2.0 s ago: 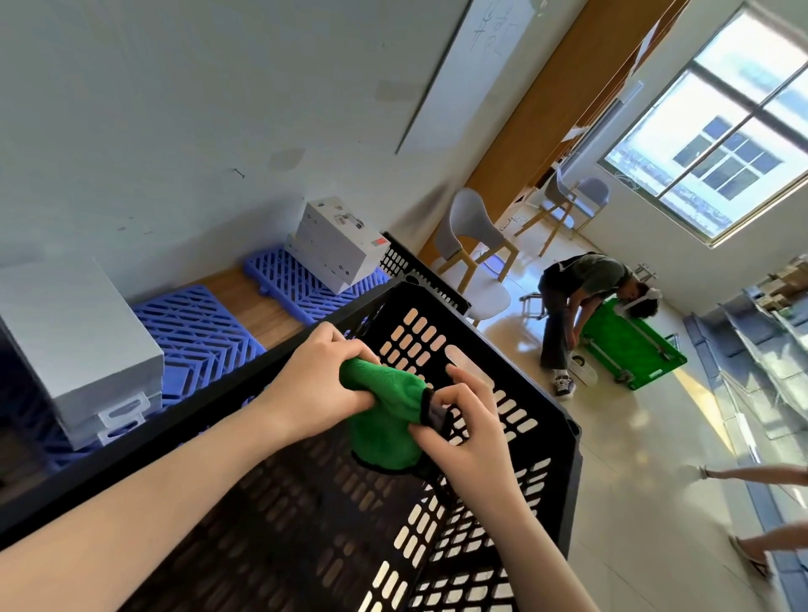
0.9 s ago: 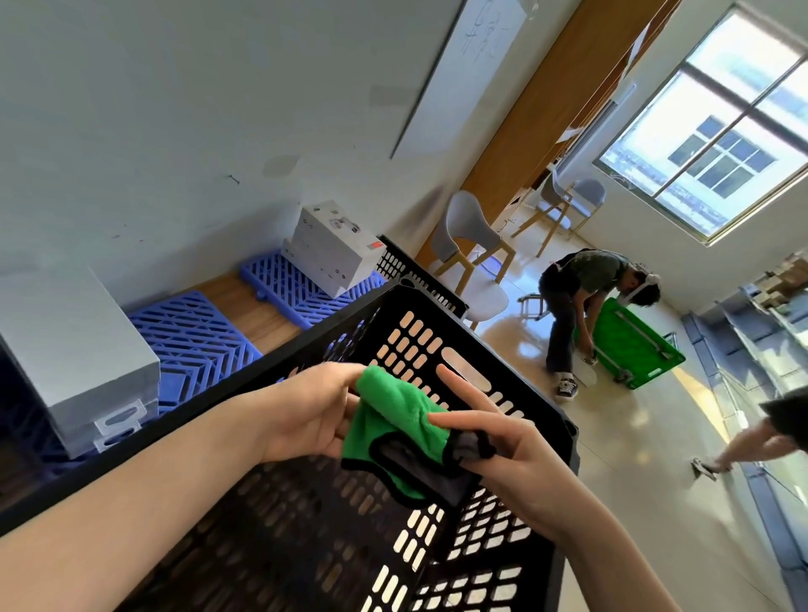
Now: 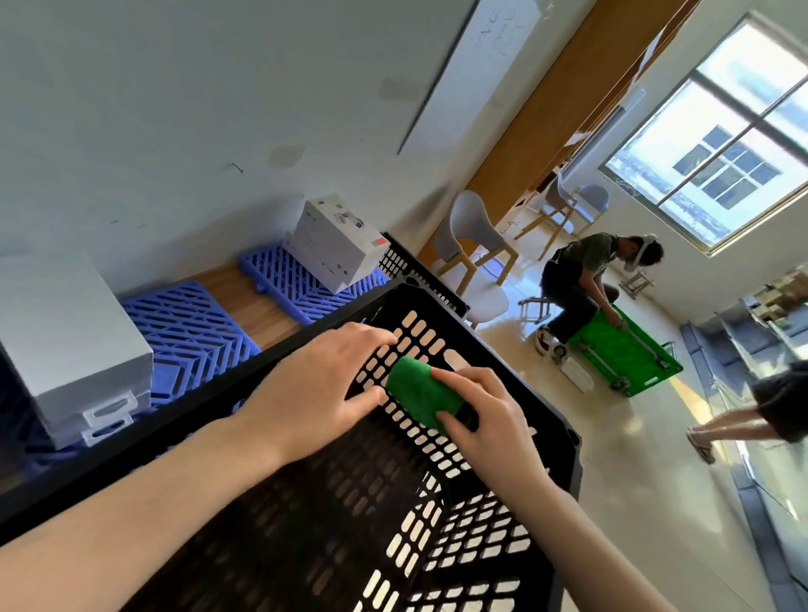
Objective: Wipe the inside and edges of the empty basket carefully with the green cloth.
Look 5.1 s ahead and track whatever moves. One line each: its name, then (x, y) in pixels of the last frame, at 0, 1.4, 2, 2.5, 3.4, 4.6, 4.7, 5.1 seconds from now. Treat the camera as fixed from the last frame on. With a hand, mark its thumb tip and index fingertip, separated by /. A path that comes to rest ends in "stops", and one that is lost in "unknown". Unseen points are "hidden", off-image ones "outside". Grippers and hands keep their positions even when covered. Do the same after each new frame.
green cloth with black trim: (424, 394) (403, 353) (420, 384) (398, 420) (431, 394) (464, 425) (465, 423) (439, 444)
left hand: (387, 395)/(399, 338) (332, 380)/(359, 346) (336, 377)/(352, 351) (341, 370)/(354, 346) (341, 374)/(346, 353) (343, 375)/(344, 358) (344, 376)/(344, 359) (344, 378)/(342, 365)
right hand: (438, 415)/(431, 368) (424, 372)/(401, 356) (442, 398)/(417, 382) (414, 453)/(399, 446) (464, 415)/(435, 408) (479, 437)/(453, 436) (487, 440)/(456, 435) (448, 462)/(441, 461)

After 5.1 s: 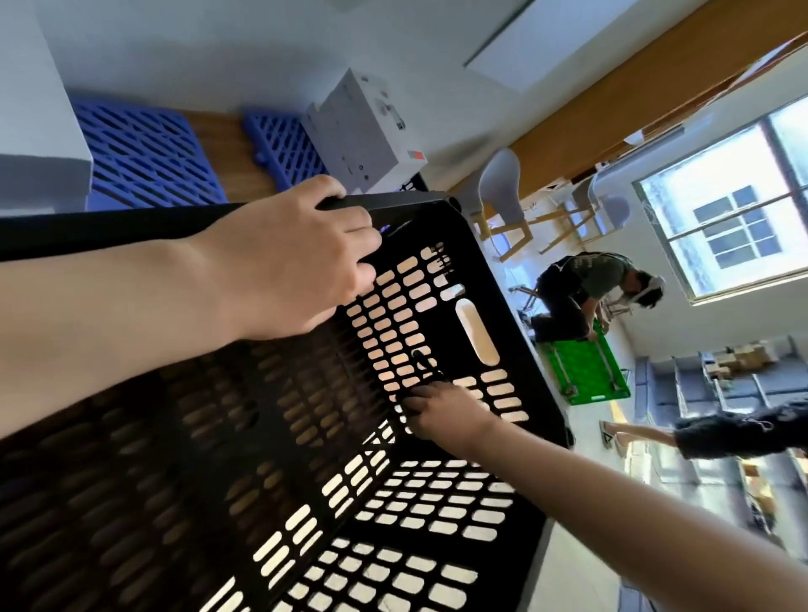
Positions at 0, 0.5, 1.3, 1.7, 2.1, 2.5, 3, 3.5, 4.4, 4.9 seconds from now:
green cloth with black trim: (414, 399) (419, 409) (415, 439) (489, 450) (414, 455) (469, 458) (481, 516) outside outside hidden
left hand: (347, 287)/(347, 271) (347, 282)/(347, 267) (343, 285)/(340, 269) (333, 285)/(326, 274) (339, 285)/(335, 269) (343, 289)/(339, 275) (341, 298)/(358, 273) (341, 315)/(364, 273) (343, 324)/(381, 284) unknown
right hand: (419, 420)/(409, 416) (425, 424)/(410, 418) (420, 436)/(413, 433) (515, 451)/(478, 444) (418, 453)/(403, 444) (489, 454)/(453, 441) (518, 519)/(470, 483) outside outside unknown

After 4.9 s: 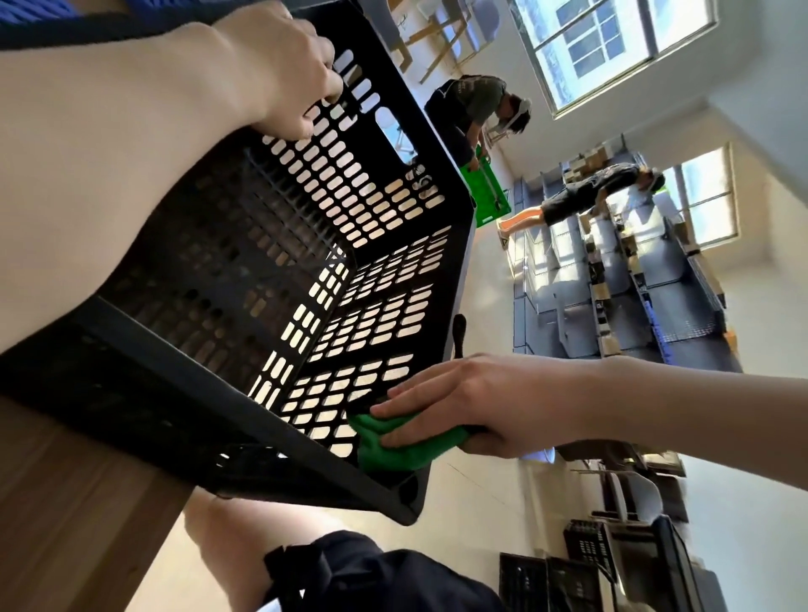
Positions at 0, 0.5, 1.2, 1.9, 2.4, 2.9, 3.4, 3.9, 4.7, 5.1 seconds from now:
green cloth with black trim: hidden hidden (427, 318) (455, 218) (413, 436) (415, 314) (372, 271) (319, 283) (366, 342) (332, 385)

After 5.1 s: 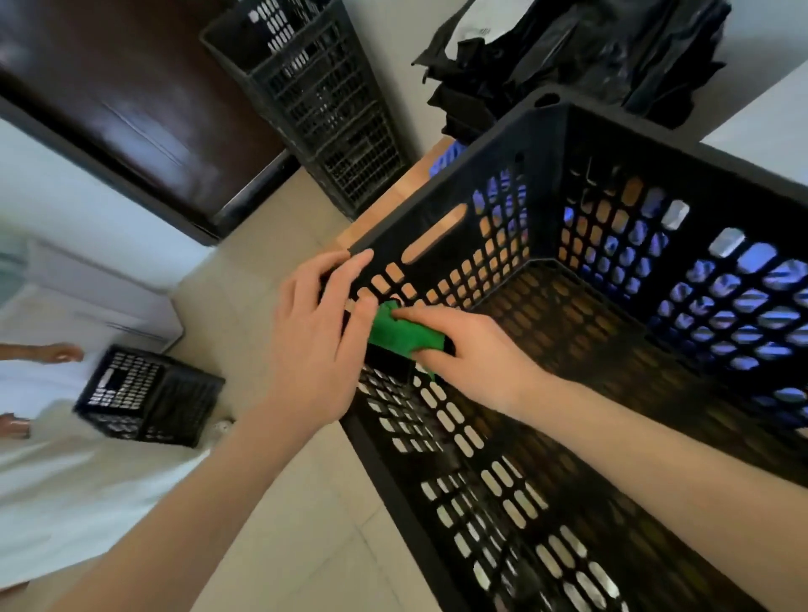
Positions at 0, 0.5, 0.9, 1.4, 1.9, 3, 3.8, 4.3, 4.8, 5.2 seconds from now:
green cloth with black trim: (404, 333) (360, 362) (407, 378) (378, 372) (366, 376) (430, 407) (428, 455) (445, 445) (475, 465) (440, 478)
left hand: (364, 293)/(367, 251) (344, 294)/(347, 251) (345, 289)/(347, 253) (344, 286)/(352, 253) (344, 285)/(352, 254) (407, 348)/(394, 303) (397, 351)/(392, 311) (397, 351)/(398, 315) stops
right hand: (411, 350)/(390, 304) (388, 388)/(362, 340) (424, 391)/(405, 359) (404, 405)/(381, 352) (392, 407)/(364, 349) (450, 426)/(427, 389) (439, 473)/(407, 406) (468, 479)/(441, 415) (492, 491)/(468, 437) (477, 511)/(447, 456)

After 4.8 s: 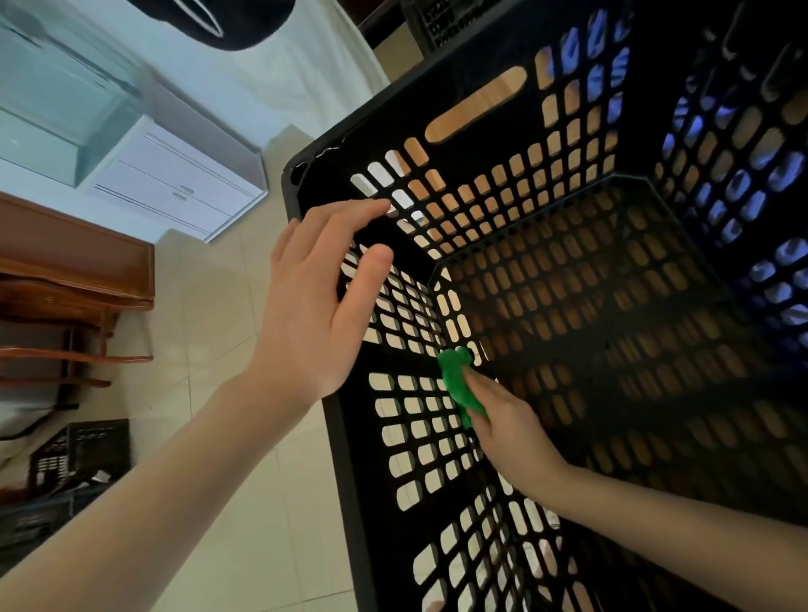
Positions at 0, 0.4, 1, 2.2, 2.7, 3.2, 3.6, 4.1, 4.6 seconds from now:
green cloth with black trim: (460, 381) (405, 380) (403, 436) (425, 465) (463, 434) (471, 461) (439, 601) (493, 530) (480, 571)
left hand: (372, 239)/(387, 204) (372, 242)/(386, 205) (370, 345)/(372, 272) (398, 389)/(402, 315) (405, 391)/(407, 318) (404, 392)/(407, 319) (405, 397)/(407, 325) (401, 390)/(402, 320) (398, 392)/(395, 323)
right hand: (469, 409)/(462, 354) (433, 419)/(417, 362) (423, 446)/(402, 386) (436, 489)/(405, 409) (479, 472)/(465, 410) (491, 506)/(474, 434) outside/(425, 572) (510, 562)/(479, 505) (515, 590)/(457, 596)

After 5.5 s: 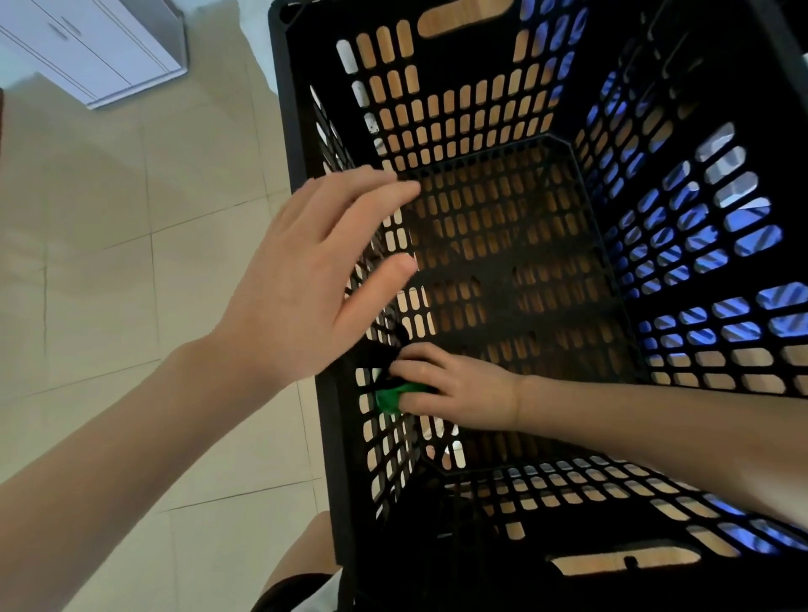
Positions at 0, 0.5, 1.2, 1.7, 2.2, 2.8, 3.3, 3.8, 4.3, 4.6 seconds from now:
green cloth with black trim: (399, 395) (396, 457) (386, 512) (412, 487) (423, 460) (404, 552) (422, 480) (405, 530) (407, 497) (378, 500)
left hand: (405, 246)/(405, 191) (409, 327)/(429, 285) (403, 327)/(423, 285) (400, 331)/(421, 289) (399, 330)/(418, 286) (398, 331)/(420, 288) (397, 332)/(420, 291) (399, 330)/(424, 287) (316, 277)/(307, 203) (291, 267)/(300, 201)
right hand: (417, 391)/(396, 390) (407, 453)/(396, 458) (416, 511)/(402, 518) (440, 484)/(417, 488) (456, 465)/(425, 472) (426, 535)/(421, 538) (461, 485)/(424, 488) (442, 512)/(424, 521) (426, 544)/(400, 518) (406, 584)/(371, 553)

